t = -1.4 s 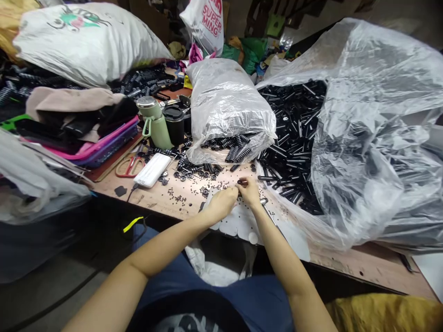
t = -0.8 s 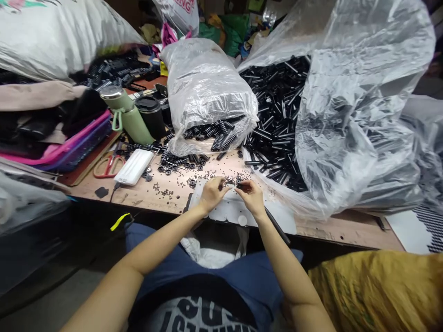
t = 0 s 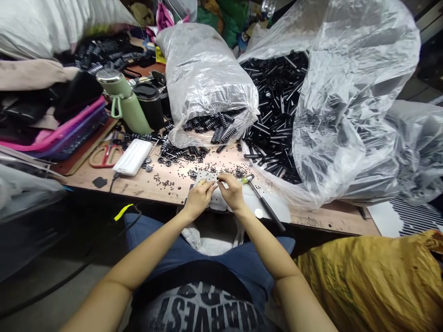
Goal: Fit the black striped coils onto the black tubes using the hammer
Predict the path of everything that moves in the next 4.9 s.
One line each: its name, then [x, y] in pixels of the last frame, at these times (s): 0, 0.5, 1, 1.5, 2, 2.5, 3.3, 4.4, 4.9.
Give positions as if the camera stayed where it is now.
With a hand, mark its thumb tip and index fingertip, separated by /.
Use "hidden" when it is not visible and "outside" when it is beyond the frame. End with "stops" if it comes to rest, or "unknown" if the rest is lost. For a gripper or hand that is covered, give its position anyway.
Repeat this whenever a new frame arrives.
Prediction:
black striped coil: [215, 184] [188, 184] [188, 182] [185, 180] [185, 180] [180, 176] [211, 182] [223, 177] [218, 180]
left hand: [215, 186]/[216, 182] [187, 182]/[188, 173] [187, 181]/[190, 174] [183, 178]/[187, 172] [189, 179]/[191, 173] [184, 174]/[186, 172] [215, 181]/[216, 175] [227, 177]/[228, 167] [221, 168]/[223, 166]
right hand: [219, 181]/[216, 178] [189, 178]/[189, 175] [191, 176]/[194, 172] [189, 176]/[185, 173] [191, 174]/[190, 169] [199, 162]/[198, 160] [219, 178]/[216, 174] [231, 181]/[224, 174] [256, 157]/[251, 152]

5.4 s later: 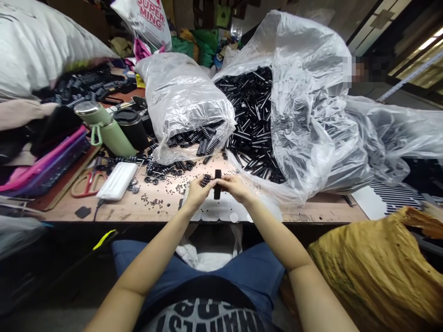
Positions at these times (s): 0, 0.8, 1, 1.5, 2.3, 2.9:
hammer with yellow-green head: [254, 206] [254, 206] [254, 206] [254, 206] [252, 203] [227, 209]
black striped coil: [205, 181] [211, 199] [213, 200] [217, 203] [221, 200] [211, 202]
black tube: [217, 184] [215, 200] [216, 201] [220, 203] [222, 199] [211, 201]
left hand: [215, 181]/[212, 180] [219, 183]/[221, 184] [222, 187]/[223, 185] [224, 187]/[225, 190] [218, 203]/[224, 197] [229, 217]/[227, 199]
right hand: [217, 178]/[213, 181] [210, 222]/[219, 180] [210, 223]/[219, 183] [214, 225]/[222, 185] [247, 204]/[251, 201] [228, 215]/[227, 217]

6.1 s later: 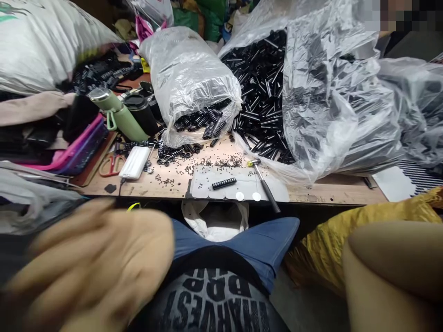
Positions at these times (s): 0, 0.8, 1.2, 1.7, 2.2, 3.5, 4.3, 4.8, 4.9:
hammer with yellow-green head: [264, 184] [264, 184] [264, 184] [264, 184] [264, 184] [264, 184] [264, 184] [251, 189] [253, 182]
black striped coil: hidden hidden [216, 131] [196, 148] [213, 177] [218, 185] [232, 180] [233, 181] [229, 181]
black tube: hidden hidden hidden hidden [219, 177] [222, 184] [234, 178] [234, 180] [229, 181]

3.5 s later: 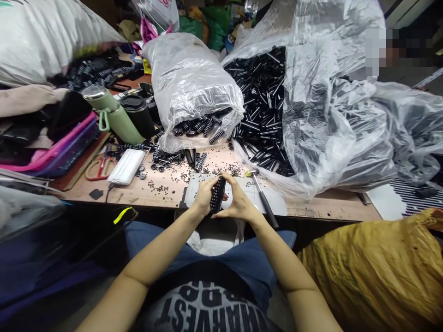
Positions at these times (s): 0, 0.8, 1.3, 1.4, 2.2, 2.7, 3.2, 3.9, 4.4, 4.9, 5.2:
hammer with yellow-green head: [262, 196] [262, 196] [251, 204] [255, 198] [259, 191] [266, 199] [266, 199] [266, 199] [266, 199] [266, 199] [260, 193]
black striped coil: [216, 196] [230, 190] [231, 191] [226, 191] hidden hidden hidden hidden hidden hidden hidden
black tube: [220, 196] [232, 188] [232, 190] [227, 190] hidden hidden hidden hidden hidden hidden hidden
black striped coil: hidden hidden hidden hidden hidden [216, 136] [218, 151] [221, 184] [223, 195] [227, 190] [230, 192]
black tube: hidden hidden hidden hidden hidden [257, 160] [253, 156] [234, 188] [226, 194] [229, 188] [233, 191]
left hand: [219, 176]/[224, 178] [226, 194]/[232, 187] [227, 197]/[233, 188] [237, 207]/[236, 189] [230, 210]/[231, 200] [216, 141]/[215, 137] unknown
right hand: [214, 215]/[223, 173] [235, 197]/[244, 183] [258, 213]/[256, 222] [259, 211]/[254, 219] [259, 196]/[264, 200] [258, 162]/[258, 162] [250, 158]/[249, 157] [225, 204]/[238, 165] [220, 211]/[228, 173] [222, 205]/[229, 178] [256, 197]/[261, 194]

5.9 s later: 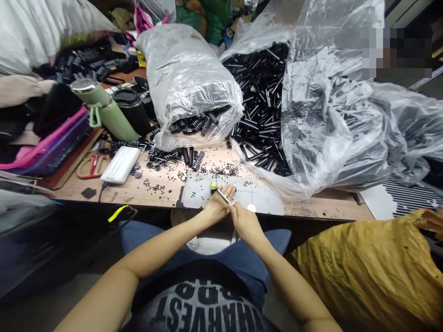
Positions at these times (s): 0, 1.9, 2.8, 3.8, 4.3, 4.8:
hammer with yellow-green head: [228, 203] hidden [259, 196] stops
bunch of black striped coils: [196, 125] [196, 129] [202, 143] [199, 141] stops
black striped coil: hidden hidden hidden [222, 179] [213, 190] [215, 185]
black tube: hidden hidden hidden [228, 190] [235, 197] [238, 195]
left hand: [230, 199]/[236, 188] [197, 137]/[187, 130] [205, 171]/[209, 157] [234, 184]/[228, 183] [211, 196]/[210, 187] [216, 174]/[219, 172]
right hand: [230, 205]/[231, 211] [198, 130]/[202, 121] [230, 169]/[230, 166] [231, 184]/[230, 168] [227, 208]/[240, 182] [231, 210]/[242, 181]

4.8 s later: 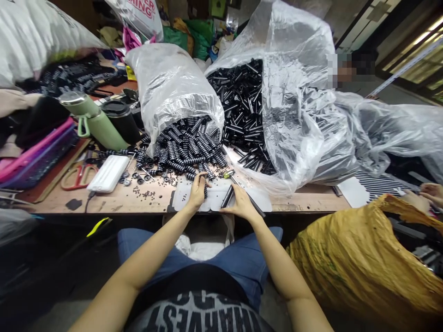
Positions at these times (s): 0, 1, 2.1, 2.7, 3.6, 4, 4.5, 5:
hammer with yellow-green head: [248, 196] [248, 196] [231, 199] [233, 192] [257, 194] [255, 196] [245, 196] hidden
black striped coil: [205, 187] [214, 198] [209, 191] [207, 190] [221, 182] [225, 193] hidden hidden
black tube: [228, 196] [217, 197] [209, 190] [207, 190] [222, 182] [225, 193] hidden hidden
black striped coil: hidden hidden hidden hidden hidden hidden [188, 171] [200, 178]
left hand: [205, 177]/[208, 175] [220, 184]/[223, 186] [230, 204]/[224, 186] [230, 204]/[227, 186] [223, 185]/[224, 186] [226, 198]/[227, 197] [193, 176]/[189, 170] [208, 179]/[206, 175]
right hand: [221, 211]/[231, 182] [210, 212]/[220, 181] [236, 210]/[231, 210] [234, 201]/[232, 207] [257, 207]/[254, 212] [255, 205]/[254, 211] [249, 181]/[250, 180] [223, 168]/[221, 169]

